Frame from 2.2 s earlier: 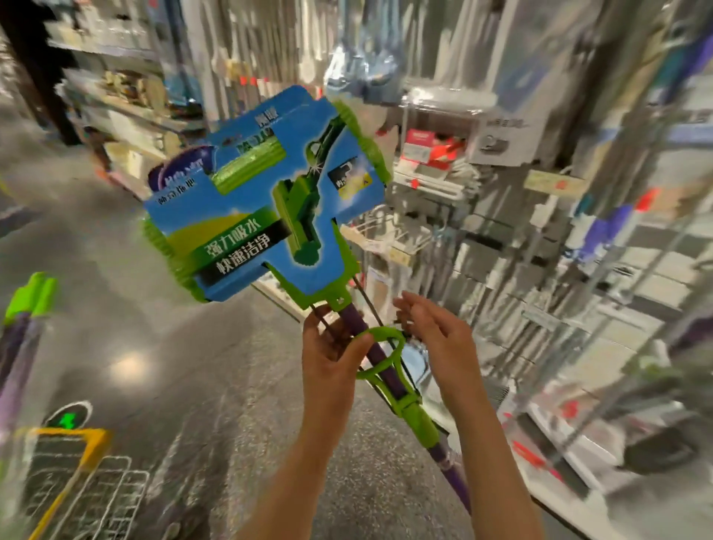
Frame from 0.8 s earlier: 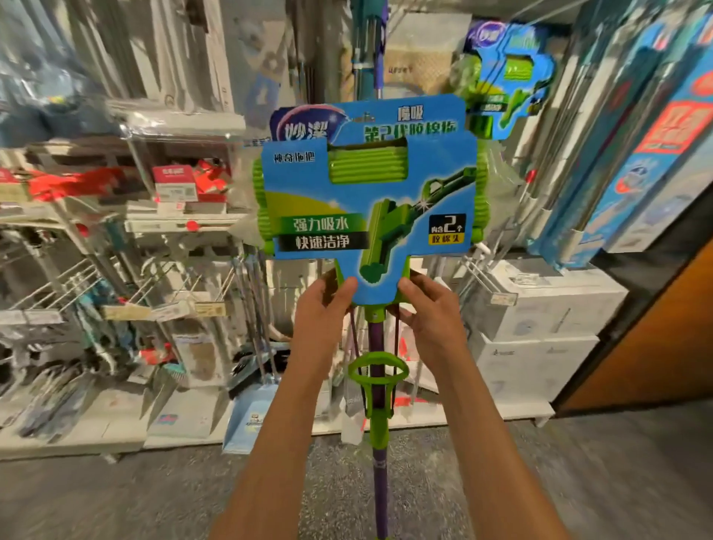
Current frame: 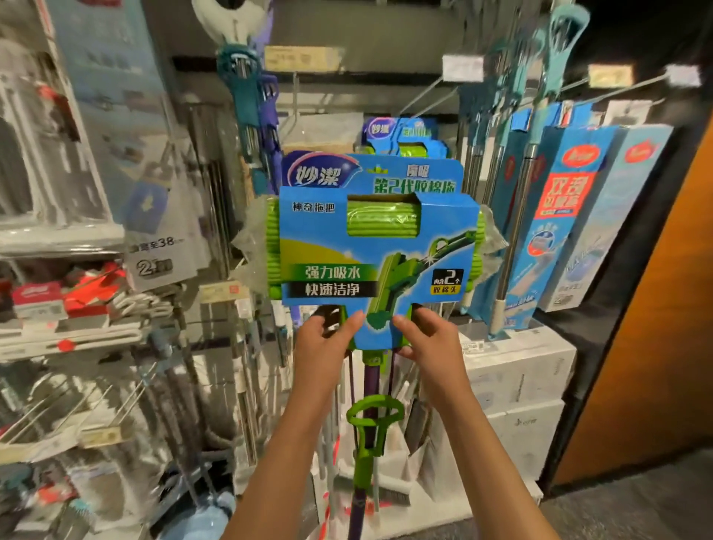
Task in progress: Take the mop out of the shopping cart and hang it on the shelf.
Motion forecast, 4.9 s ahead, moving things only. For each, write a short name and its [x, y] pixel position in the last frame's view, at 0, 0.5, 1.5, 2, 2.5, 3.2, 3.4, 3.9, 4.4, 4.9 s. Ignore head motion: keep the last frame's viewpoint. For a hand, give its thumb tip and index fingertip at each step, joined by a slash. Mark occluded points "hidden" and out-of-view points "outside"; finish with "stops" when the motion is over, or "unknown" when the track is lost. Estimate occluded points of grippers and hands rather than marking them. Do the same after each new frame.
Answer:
green and purple sponge mop with blue card: [373, 284] [438, 238] [444, 182] [453, 172] [441, 174] [423, 173] [418, 173] [413, 181] stops
left hand: [364, 311]/[357, 318] [432, 249]/[410, 278] [433, 188]/[417, 207] [448, 176]/[428, 198] [435, 175]/[424, 195] [416, 174]/[414, 192] [412, 174]/[408, 191] [408, 182]/[405, 198] [409, 188]/[406, 202] [420, 194]/[407, 192]
right hand: [394, 317]/[392, 321] [454, 264]/[455, 265] [459, 193]/[456, 203] [467, 183]/[464, 197] [454, 181]/[451, 193] [432, 179]/[433, 184] [426, 179]/[426, 184] [421, 190]/[418, 197] [422, 195]/[422, 197] [435, 192]/[436, 188]

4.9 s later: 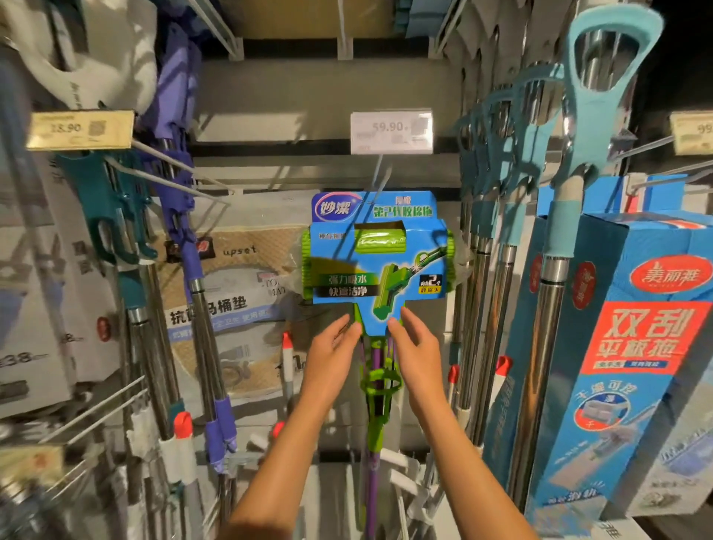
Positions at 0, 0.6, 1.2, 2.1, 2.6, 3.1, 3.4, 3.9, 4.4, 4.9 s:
left hand: [359, 323]/[349, 312] outside/[146, 523] unknown
right hand: [388, 319]/[400, 307] [266, 526]/[280, 462] unknown

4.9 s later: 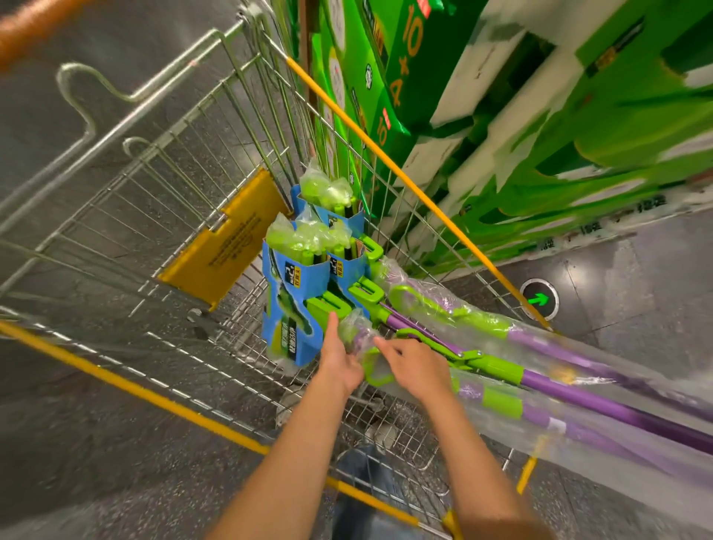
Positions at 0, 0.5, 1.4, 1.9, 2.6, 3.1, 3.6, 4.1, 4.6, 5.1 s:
sponge mop with blue card and plastic-wrapped handle: [305, 306] [288, 293] [244, 235] hidden hidden hidden hidden hidden hidden hidden
left hand: [337, 311]/[370, 326] [334, 318]/[370, 330] [369, 368]/[415, 361] unknown
right hand: [375, 336]/[377, 353] [375, 341]/[382, 347] [508, 437]/outside unknown

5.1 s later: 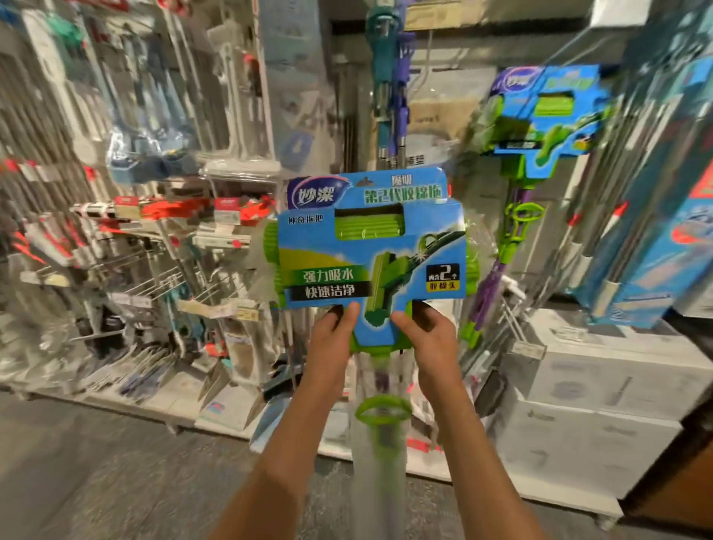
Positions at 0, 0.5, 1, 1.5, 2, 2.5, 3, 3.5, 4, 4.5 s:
sponge mop with blue card and plastic-wrapped handle: [377, 284] [463, 251] [494, 194] [542, 162] [592, 138] [604, 142] [603, 128] [589, 132] [568, 128] [553, 134]
left hand: [356, 304]/[363, 305] [443, 263]/[441, 266] [482, 198]/[478, 214] [525, 165]/[522, 173] [571, 147]/[566, 160] [595, 149]/[575, 157] [581, 138]/[576, 139] [569, 137]/[565, 152] [553, 130]/[548, 139] [540, 135]/[529, 156]
right hand: [392, 314]/[395, 304] [473, 275]/[472, 268] [507, 214]/[504, 214] [555, 177]/[550, 178] [599, 155]/[593, 161] [609, 164]/[604, 162] [613, 146]/[606, 147] [597, 145]/[594, 146] [574, 139]/[572, 145] [560, 148]/[557, 151]

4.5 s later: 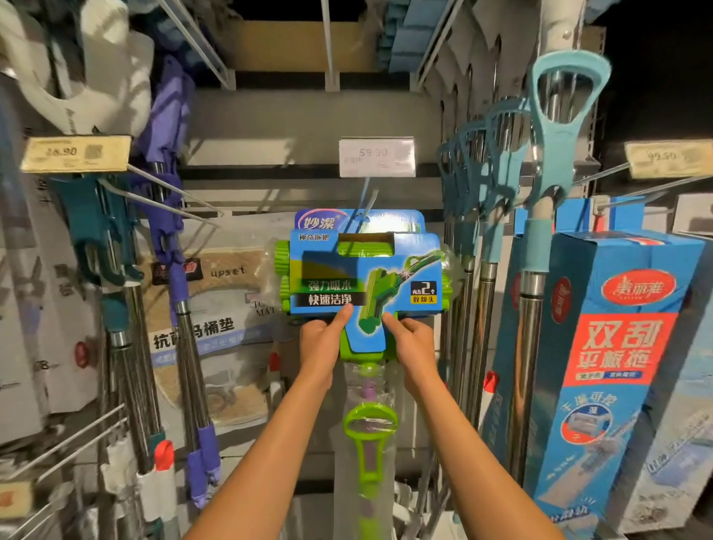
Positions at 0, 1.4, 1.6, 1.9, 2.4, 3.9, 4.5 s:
sponge mop with blue card and plastic-wrapped handle: [365, 303] [379, 316] [379, 316] [379, 316] hidden hidden hidden
left hand: [351, 303]/[344, 331] [340, 371]/[336, 362] [294, 435]/[272, 413] outside unknown
right hand: [384, 317]/[381, 322] [377, 371]/[391, 348] [341, 422]/[356, 384] outside/[263, 454] unknown

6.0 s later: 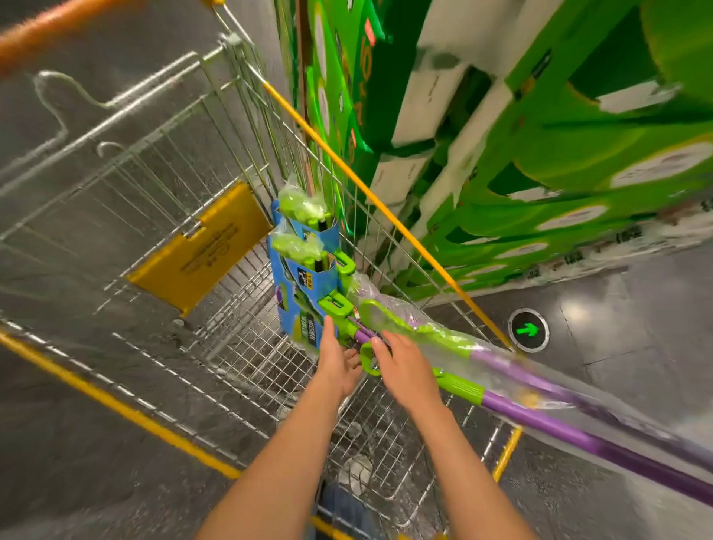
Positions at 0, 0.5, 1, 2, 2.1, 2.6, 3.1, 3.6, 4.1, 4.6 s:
green and purple sponge mop with blue card: [312, 298] [312, 294] [305, 306] [412, 255] hidden hidden hidden hidden hidden hidden
left hand: [334, 313]/[356, 341] [328, 313]/[360, 333] [326, 326]/[360, 340] [553, 417]/[562, 391] unknown
right hand: [373, 336]/[380, 330] [359, 331]/[372, 341] [367, 343]/[381, 351] outside outside unknown

